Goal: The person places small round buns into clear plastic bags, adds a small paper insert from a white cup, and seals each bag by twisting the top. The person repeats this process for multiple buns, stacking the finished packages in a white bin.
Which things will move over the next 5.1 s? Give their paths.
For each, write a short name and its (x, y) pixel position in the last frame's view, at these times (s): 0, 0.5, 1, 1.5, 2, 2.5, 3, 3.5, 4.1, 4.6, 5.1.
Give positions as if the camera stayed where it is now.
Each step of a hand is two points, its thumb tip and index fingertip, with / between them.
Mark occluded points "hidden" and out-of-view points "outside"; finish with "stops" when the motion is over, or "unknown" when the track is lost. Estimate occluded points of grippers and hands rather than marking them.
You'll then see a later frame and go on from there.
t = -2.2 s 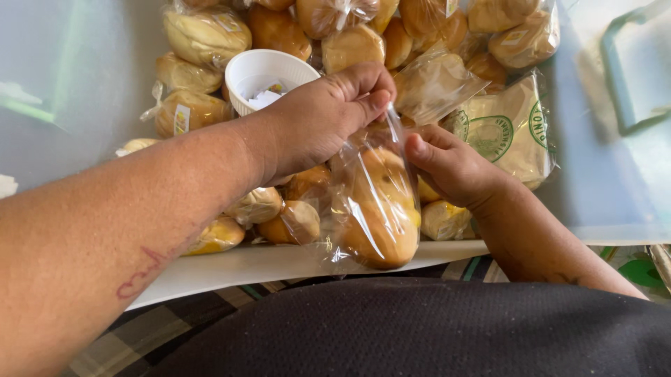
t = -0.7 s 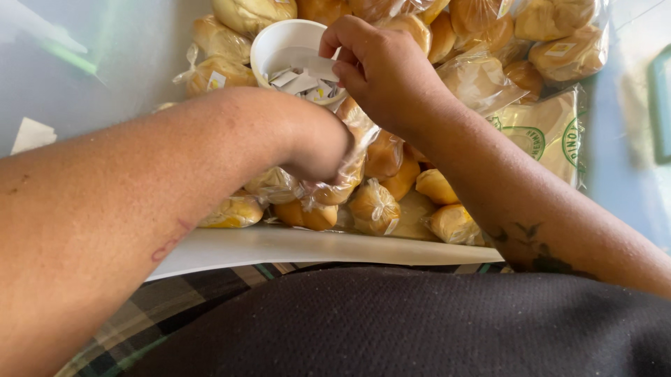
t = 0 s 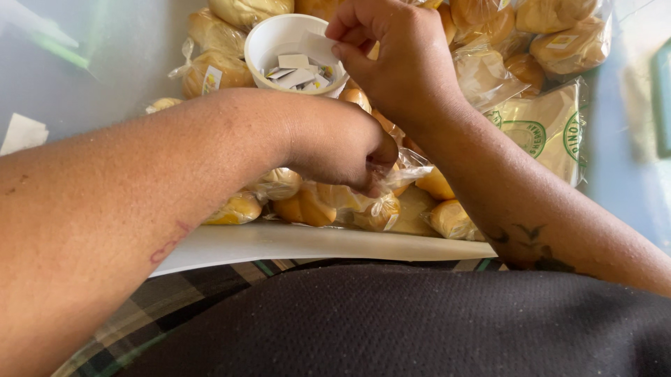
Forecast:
bun in clear plastic bag: (362, 194) (360, 189) (412, 149) (396, 164) (377, 155) (428, 167) (437, 121) (447, 109) (379, 161) (395, 150) (419, 106)
small paper insert: (319, 48) (431, 7) (465, 71) (472, 50) (398, 134) (431, 172) (430, 152) (460, 62) (387, 142) (409, 131) (438, 96)
left hand: (377, 203)/(371, 185) (395, 175)/(400, 160) (457, 88)/(446, 97) (454, 119)/(454, 117) (447, 90)/(438, 98) (417, 123)/(409, 116) (419, 99)/(407, 116) (390, 100)/(389, 106) (404, 108)/(385, 104) (419, 100)/(409, 105) (419, 85)/(395, 78)
right hand: (339, 48)/(337, 30) (442, 7)/outside (461, 77)/(460, 61) (467, 65)/(488, 53) (443, 117)/(416, 127) (473, 170)/(474, 161) (498, 109)/(485, 130) (430, 166)/(410, 162) (431, 136)/(424, 142) (424, 148)/(451, 154) (478, 85)/(477, 86)

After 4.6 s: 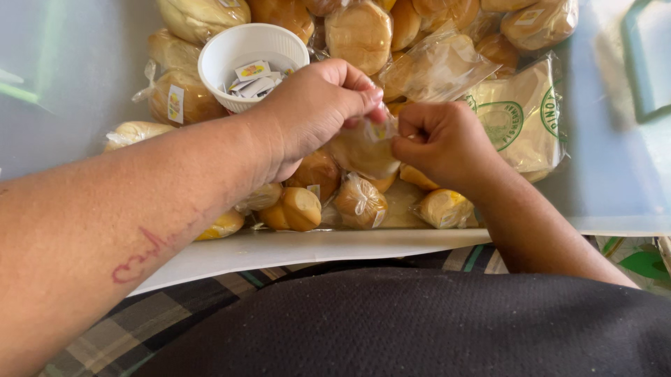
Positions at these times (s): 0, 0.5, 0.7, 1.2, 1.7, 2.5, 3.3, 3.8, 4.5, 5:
bun in clear plastic bag: (367, 149) (385, 104) (380, 112) (373, 164) (376, 174) (408, 168) (391, 152) (399, 112) (372, 191) (339, 161)
small paper insert: (379, 130) (403, 93) (394, 98) (371, 161) (363, 181) hidden (397, 171) hidden hidden hidden
left hand: (383, 99)/(375, 104) (382, 85)/(358, 79) (384, 78)/(349, 74) (378, 132)/(375, 109) (381, 136)/(371, 134) (398, 176)/(371, 163) (372, 123)/(368, 140) (337, 70)/(351, 83) (382, 139)/(358, 140) (369, 117)/(364, 125)
right hand: (396, 144)/(422, 148) (440, 80)/(440, 81) (434, 85)/(444, 73) (391, 141)/(394, 123) (407, 166)/(402, 155) (449, 130)/(452, 153) (421, 130)/(422, 152) (398, 169)/(372, 173) (382, 157)/(377, 149) (366, 180)/(371, 171)

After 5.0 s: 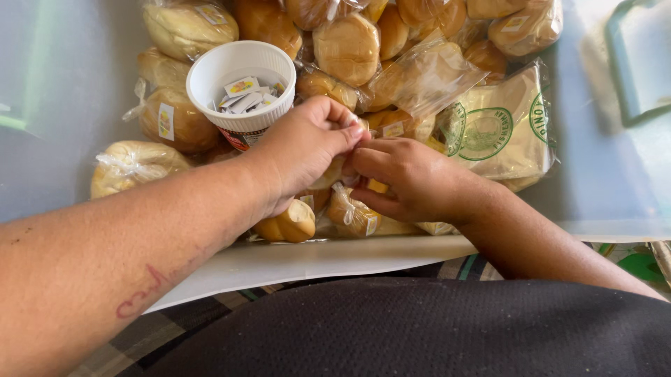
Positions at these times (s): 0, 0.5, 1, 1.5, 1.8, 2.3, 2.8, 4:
bun in clear plastic bag: (333, 168) (346, 184) (344, 188) (341, 182) (351, 166) (356, 157) (349, 168) (344, 176)
left hand: (361, 124)/(357, 132) (376, 141)/(351, 134) (362, 140)/(357, 115) (346, 132)/(345, 123) (342, 132)/(343, 132) (351, 131)/(361, 135) (358, 141)/(356, 142) (351, 136)/(346, 144)
right hand: (360, 186)/(365, 177) (379, 111)/(376, 103) (365, 125)/(359, 116) (349, 146)/(346, 147) (358, 155)/(360, 144) (370, 140)/(364, 115) (359, 141)/(369, 131) (354, 175)/(356, 171)

